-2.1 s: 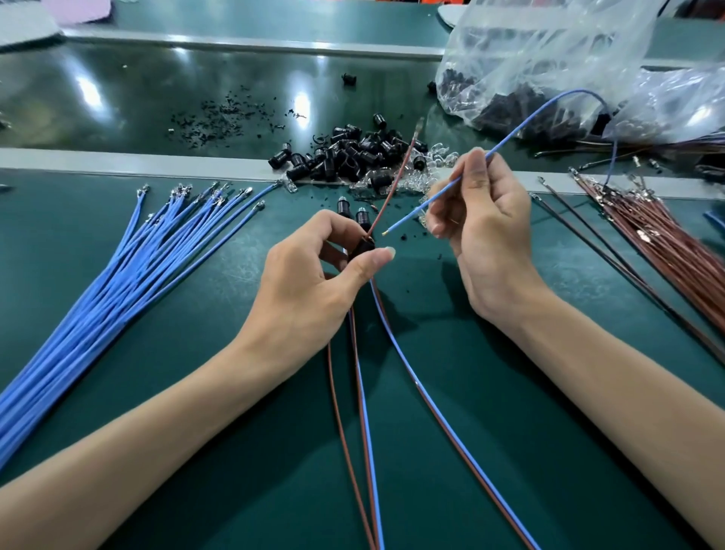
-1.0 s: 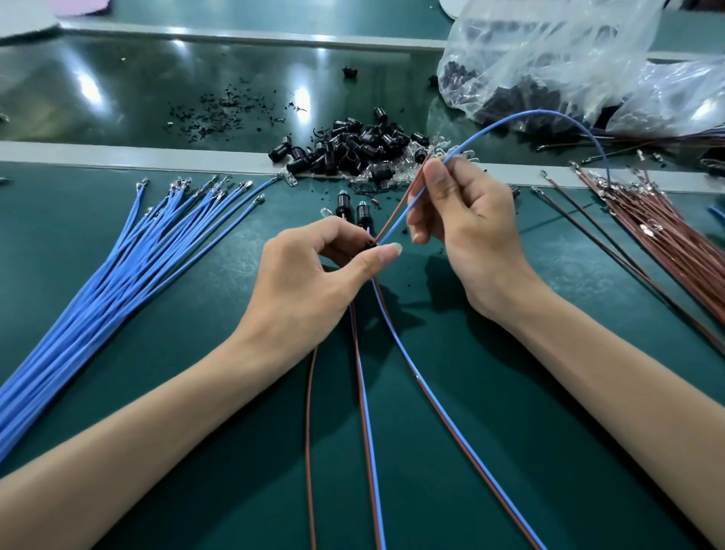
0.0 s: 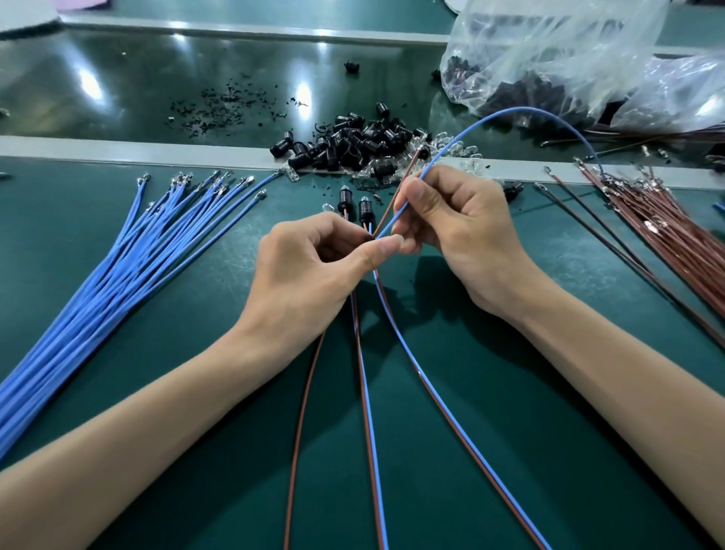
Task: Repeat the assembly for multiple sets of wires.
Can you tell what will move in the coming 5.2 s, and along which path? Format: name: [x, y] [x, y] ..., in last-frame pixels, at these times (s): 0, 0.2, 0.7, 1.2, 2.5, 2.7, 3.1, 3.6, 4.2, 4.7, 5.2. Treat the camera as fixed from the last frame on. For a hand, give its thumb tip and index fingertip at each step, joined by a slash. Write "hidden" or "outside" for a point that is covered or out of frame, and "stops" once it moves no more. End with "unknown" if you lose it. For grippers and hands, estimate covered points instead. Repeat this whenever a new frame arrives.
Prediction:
black plastic lamp socket: [369, 240] [369, 243] [371, 236] [376, 233] [377, 216] [376, 216] [376, 217] [378, 222] [382, 218] [387, 222] [393, 229]
brown wire: [312, 372] [311, 371] [313, 368] [316, 365] [298, 363] [292, 366] [290, 365] [291, 364] [295, 353] [303, 354] [330, 361]
blue wire: [502, 111] [501, 111] [505, 105] [505, 118] [530, 109] [530, 114] [528, 118] [532, 128] [523, 109] [491, 113] [475, 132]
left hand: [406, 237]/[381, 250] [410, 241]/[383, 252] [399, 232]/[383, 248] [401, 232]/[387, 251] [382, 236]/[371, 234] [388, 236]/[367, 220] [370, 229]/[372, 220] [373, 232]/[378, 218] [378, 221]/[379, 222] [374, 225]/[380, 244] [375, 228]/[375, 248]
right hand: [402, 182]/[396, 207] [395, 186]/[391, 212] [387, 199]/[389, 209] [381, 215]/[382, 222] [388, 198]/[393, 194] [388, 199]/[394, 195] [383, 208]/[391, 209] [384, 208]/[390, 210] [389, 203]/[396, 207] [391, 198]/[395, 207] [393, 205]/[398, 208]

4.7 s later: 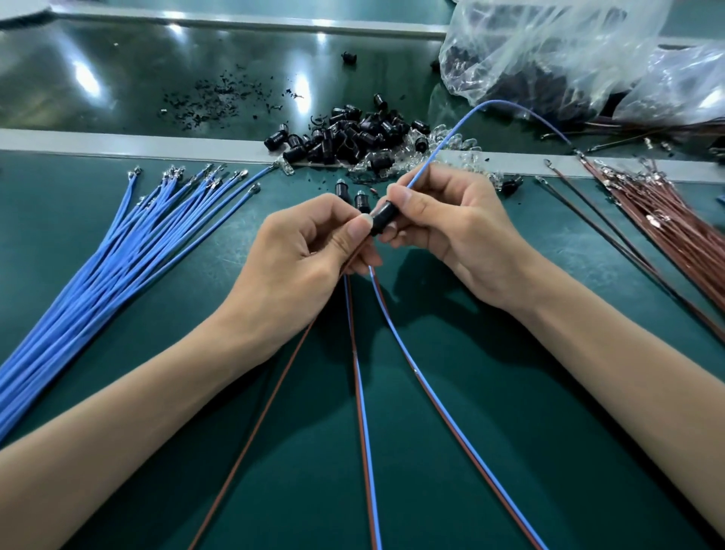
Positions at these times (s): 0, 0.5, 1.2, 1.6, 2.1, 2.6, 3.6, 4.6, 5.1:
black plastic lamp socket: [383, 217] [388, 223] [385, 223] [382, 227] [379, 219] [380, 223] [368, 213] [362, 212] [368, 226]
brown wire: [297, 352] [324, 359] [344, 368] [395, 366] [349, 361] [340, 361] [280, 362] stops
blue wire: [489, 102] [473, 122] [477, 131] [500, 138] [512, 139] [497, 138] [507, 137] [508, 133] [501, 144]
left hand: [369, 220]/[375, 239] [370, 222]/[370, 243] [363, 235]/[354, 263] [362, 229]/[357, 256] [367, 208]/[354, 254] [370, 217]/[358, 251] [367, 219]/[369, 220] [367, 216]/[368, 219] [378, 221]/[379, 214]
right hand: [386, 192]/[390, 200] [388, 198]/[394, 202] [385, 203]/[395, 205] [384, 208]/[397, 214] [381, 205]/[396, 207] [392, 207]/[402, 209] [385, 189]/[393, 196] [416, 154]/[416, 166] [395, 172]/[399, 182]

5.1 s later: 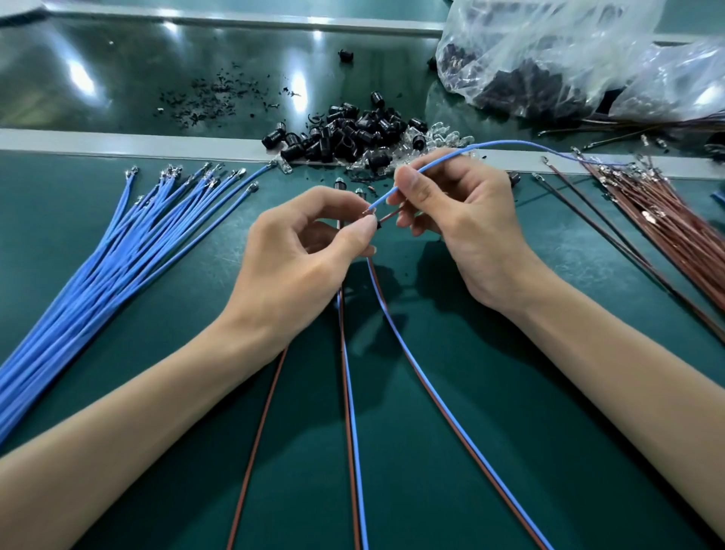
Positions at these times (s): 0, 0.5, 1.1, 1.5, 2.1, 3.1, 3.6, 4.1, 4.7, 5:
black plastic lamp socket: [367, 223] [360, 231] [371, 259] [371, 259] [372, 259] [365, 218] [366, 221] [365, 222] [366, 236] [354, 249]
brown wire: [282, 361] [278, 363] [297, 365] [297, 366] [298, 365] [278, 364] [278, 366] [277, 365] [278, 371] [276, 374]
blue wire: [498, 142] [500, 143] [495, 152] [497, 154] [498, 149] [504, 133] [502, 143] [502, 150] [574, 37] [499, 122]
left hand: [377, 218]/[378, 212] [360, 202]/[365, 208] [365, 210]/[362, 216] [366, 207]/[356, 219] [356, 206]/[351, 222] [377, 224]/[373, 217] [379, 227]/[375, 218] [377, 228]/[378, 229] [375, 238]/[366, 251] [372, 247]/[358, 259]
right hand: [394, 170]/[397, 180] [384, 183]/[389, 193] [380, 182]/[384, 205] [381, 183]/[385, 207] [387, 178]/[389, 195] [396, 169]/[406, 179] [380, 182]/[394, 191] [372, 202]/[385, 207] [473, 62]/[455, 73] [206, 233]/[185, 206]

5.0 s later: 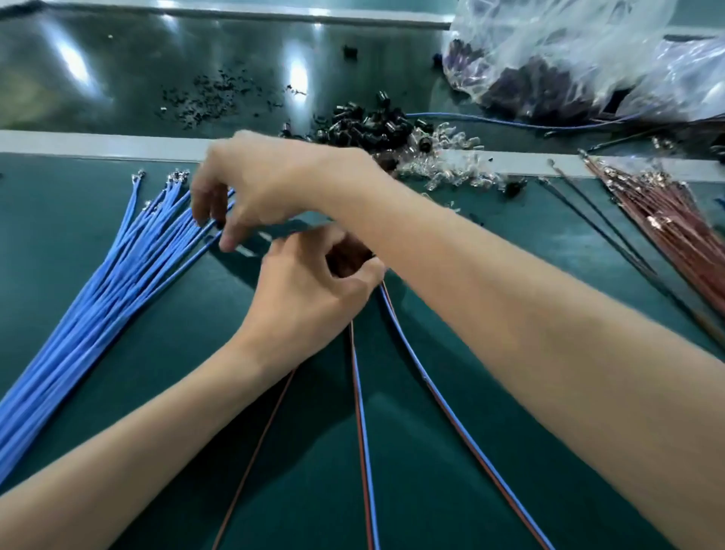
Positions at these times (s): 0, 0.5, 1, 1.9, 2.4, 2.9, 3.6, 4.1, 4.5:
black plastic lamp socket: [365, 256] [389, 257] [382, 255] [378, 252] [374, 249] [379, 247] [384, 246] [381, 250] [388, 235]
brown wire: [289, 380] [275, 413] [279, 404] [283, 393] [284, 384] [287, 379] stops
blue wire: [125, 320] [189, 296] [395, 223] [484, 148] [530, 184] [530, 177] [534, 181] [528, 185] [540, 191]
left hand: [382, 254]/[368, 266] [395, 257]/[381, 252] [393, 254]/[375, 253] [386, 257]/[378, 253] [383, 256]/[384, 244] [390, 252]/[391, 244] [393, 255]/[393, 242] [394, 256]/[394, 245] [393, 246]/[388, 235]
right hand: [216, 239]/[194, 211] [344, 168]/[331, 173] [543, 145]/[541, 132] [377, 217]/[370, 212] [413, 233]/[412, 236] [402, 224]/[398, 224] [409, 225]/[405, 230] [397, 236]/[395, 238] [411, 217]/[403, 219]

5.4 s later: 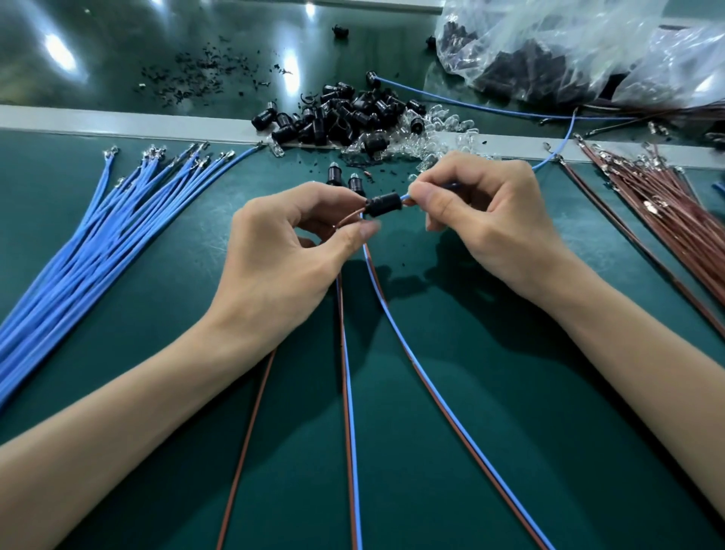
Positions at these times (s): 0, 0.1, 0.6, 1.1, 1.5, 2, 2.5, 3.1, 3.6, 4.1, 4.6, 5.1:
black plastic lamp socket: [383, 204] [383, 204] [386, 208] [376, 218] [378, 220] [374, 219] [371, 219] [370, 216] [371, 216] [371, 217] [367, 222] [369, 203]
blue wire: [544, 162] [543, 161] [541, 152] [538, 154] [542, 163] [533, 158] [527, 156] [529, 157] [535, 156] [525, 155] [517, 156] [535, 162]
left hand: [379, 219]/[376, 204] [380, 215]/[374, 203] [388, 203]/[377, 201] [392, 235]/[376, 209] [389, 239]/[377, 214] [384, 232]/[372, 212] [383, 233]/[370, 212] [380, 229]/[370, 209] [383, 229]/[370, 207] [383, 230]/[374, 208] [384, 234]/[375, 209] [376, 226]/[361, 187]
right hand: [408, 189]/[409, 197] [409, 191]/[410, 197] [402, 198]/[400, 183] [396, 205]/[394, 197] [398, 205]/[397, 202] [394, 208]/[390, 211] [393, 200]/[394, 203] [399, 200]/[401, 205] [399, 200]/[399, 211] [397, 203]/[396, 217] [389, 215]/[388, 229] [399, 193]/[402, 189]

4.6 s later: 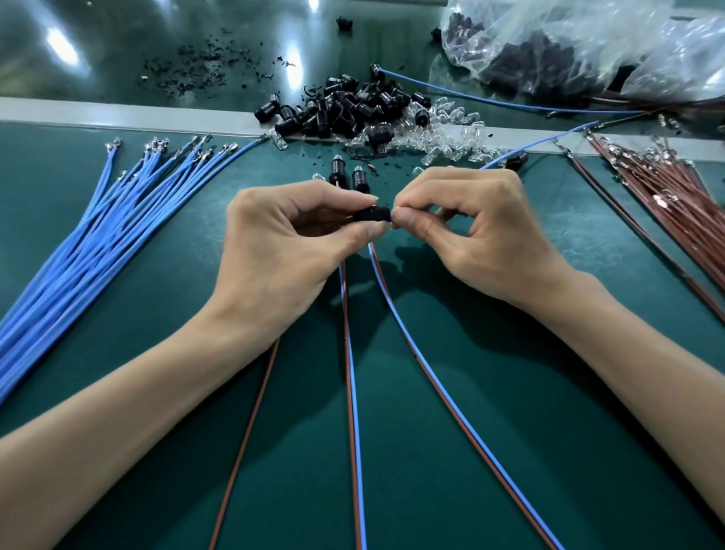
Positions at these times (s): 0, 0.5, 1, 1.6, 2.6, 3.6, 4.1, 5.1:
black plastic lamp socket: [373, 214] [375, 196] [382, 205] [378, 214] [376, 224] [380, 228] [389, 210] [380, 209]
blue wire: [527, 147] [546, 153] [535, 151] [526, 147] [526, 159] [533, 163] [541, 161] [544, 159]
left hand: [389, 227]/[381, 201] [382, 218]/[367, 179] [393, 217]/[378, 196] [390, 224]/[375, 211] [383, 235]/[379, 217] [385, 241]/[383, 221] [392, 230]/[385, 205] [387, 227]/[385, 201]
right hand: [395, 208]/[394, 222] [405, 186]/[408, 181] [400, 195]/[399, 201] [409, 189]/[409, 193] [399, 207]/[401, 212] [398, 217]/[395, 218] [403, 200]/[405, 204] [407, 194]/[407, 196]

